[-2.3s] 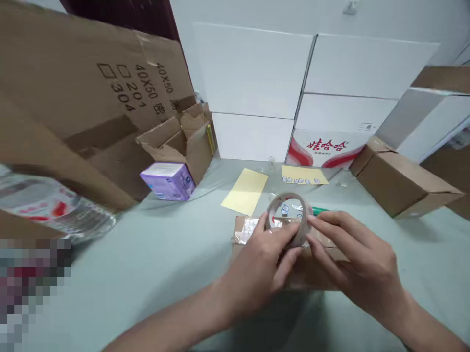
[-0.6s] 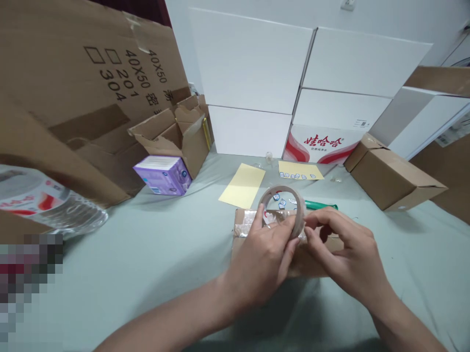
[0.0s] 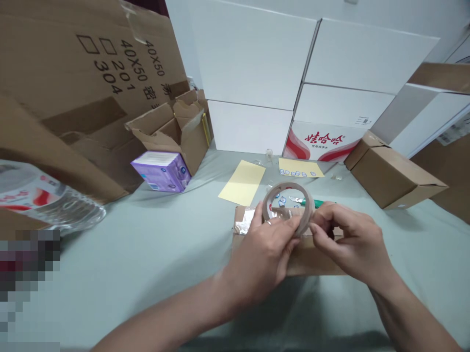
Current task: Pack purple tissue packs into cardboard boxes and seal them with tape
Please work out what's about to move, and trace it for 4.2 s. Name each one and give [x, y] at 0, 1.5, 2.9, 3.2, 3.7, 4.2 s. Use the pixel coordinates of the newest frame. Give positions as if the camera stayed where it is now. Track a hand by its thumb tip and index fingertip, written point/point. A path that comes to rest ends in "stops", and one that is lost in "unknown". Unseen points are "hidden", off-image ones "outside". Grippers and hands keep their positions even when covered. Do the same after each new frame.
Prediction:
roll of clear tape: [287, 209] [284, 197] [273, 205] [271, 206] [267, 208] [268, 209]
left hand: [293, 237]/[312, 221] [269, 196]/[268, 183] [267, 203]/[267, 195] [260, 205]/[262, 202] [253, 201]/[258, 199] [251, 202]/[255, 203]
right hand: [315, 221]/[322, 238] [323, 227]/[312, 230] [295, 274]/[286, 231] [344, 222]/[333, 221] [317, 200]/[316, 200] [322, 211]/[306, 207]

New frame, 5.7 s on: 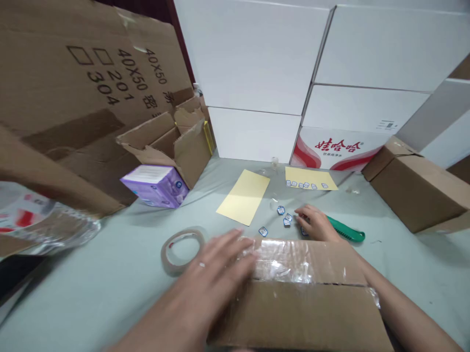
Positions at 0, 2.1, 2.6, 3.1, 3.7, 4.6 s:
taped cardboard box: [297, 293] hidden hidden [299, 278] [288, 301] [268, 295]
yellow sheet with labels: [310, 179] [299, 198] [298, 198] [301, 200] stops
blue-bordered label sticker: hidden [311, 187] [309, 188] [312, 187] [325, 206] hidden
right hand: [296, 216]/[293, 213] [313, 175]/[314, 172] [305, 185]/[306, 181] [309, 184]/[307, 182] [328, 207]/[327, 208] [329, 297]/[329, 300]

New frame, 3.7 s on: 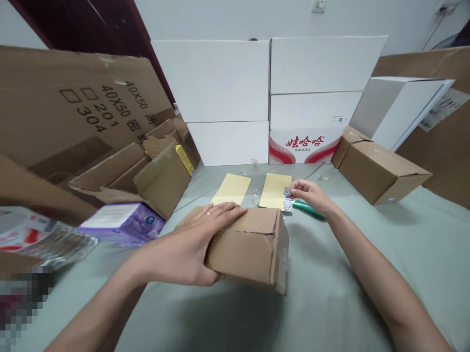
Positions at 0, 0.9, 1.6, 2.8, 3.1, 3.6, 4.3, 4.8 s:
taped cardboard box: [235, 244] [242, 244] [244, 245] [237, 247] [241, 267] [239, 283] [234, 290] [229, 289]
blue-bordered label sticker: [288, 191] hidden hidden [293, 286] [279, 341] [244, 287] [243, 293] [239, 284]
left hand: [213, 267]/[246, 210] [227, 270]/[249, 214] [228, 271]/[249, 215] [209, 266]/[237, 205] [168, 276]/[224, 203] [162, 297]/[230, 215] [160, 295]/[227, 219] [153, 290]/[219, 215]
right hand: [288, 191]/[291, 192] [289, 257]/[291, 260] [287, 252]/[287, 256] [290, 278]/[298, 285] [273, 328]/[285, 339] [247, 272]/[253, 297] [231, 312]/[256, 317] [280, 218]/[281, 221]

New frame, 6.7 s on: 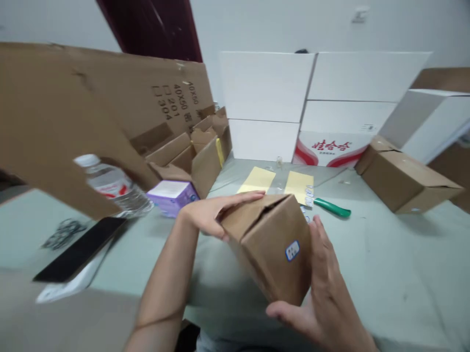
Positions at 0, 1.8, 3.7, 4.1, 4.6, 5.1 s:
taped cardboard box: [268, 246] [391, 171] stops
blue-bordered label sticker: [292, 251] hidden [406, 189] stops
purple tissue pack: [173, 197] [176, 198] hidden [271, 218] stops
cardboard box with notched flaps: [185, 165] [185, 165] [272, 234] [273, 223] [251, 216] [259, 217]
left hand: [231, 247]/[265, 197] [186, 201]/[144, 187] [231, 249]/[247, 244] [227, 243]/[235, 241] [216, 235]/[212, 237] [220, 240]/[219, 241]
right hand: [262, 307]/[310, 226] [358, 204]/[362, 186] unknown

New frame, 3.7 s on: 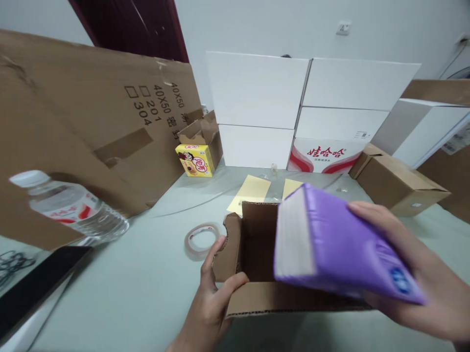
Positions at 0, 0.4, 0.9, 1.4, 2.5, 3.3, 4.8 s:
cardboard box with notched flaps: [275, 262] [275, 248] [251, 241] [260, 241] [268, 245] [269, 247] [265, 241]
left hand: [227, 285]/[246, 279] [222, 278]/[231, 275] [207, 268]/[203, 270] [213, 274]/[211, 274] [219, 274]/[223, 276] [222, 274]/[227, 277] [214, 272]/[216, 274]

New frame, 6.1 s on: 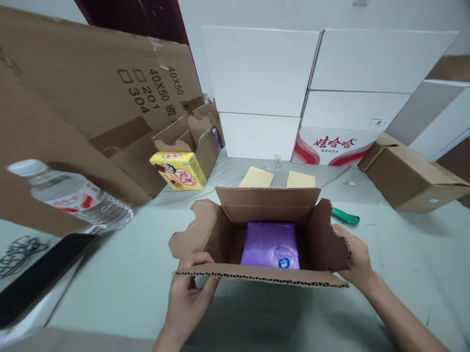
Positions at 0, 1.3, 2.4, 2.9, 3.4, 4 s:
cardboard box with notched flaps: [263, 241] [259, 242] [254, 238] [254, 240] [253, 236] [281, 252]
left hand: [208, 265]/[211, 266] [204, 265]/[207, 264] [203, 264]/[204, 266] [204, 267]/[205, 266] [207, 261]/[203, 262] [237, 285]/[222, 266]

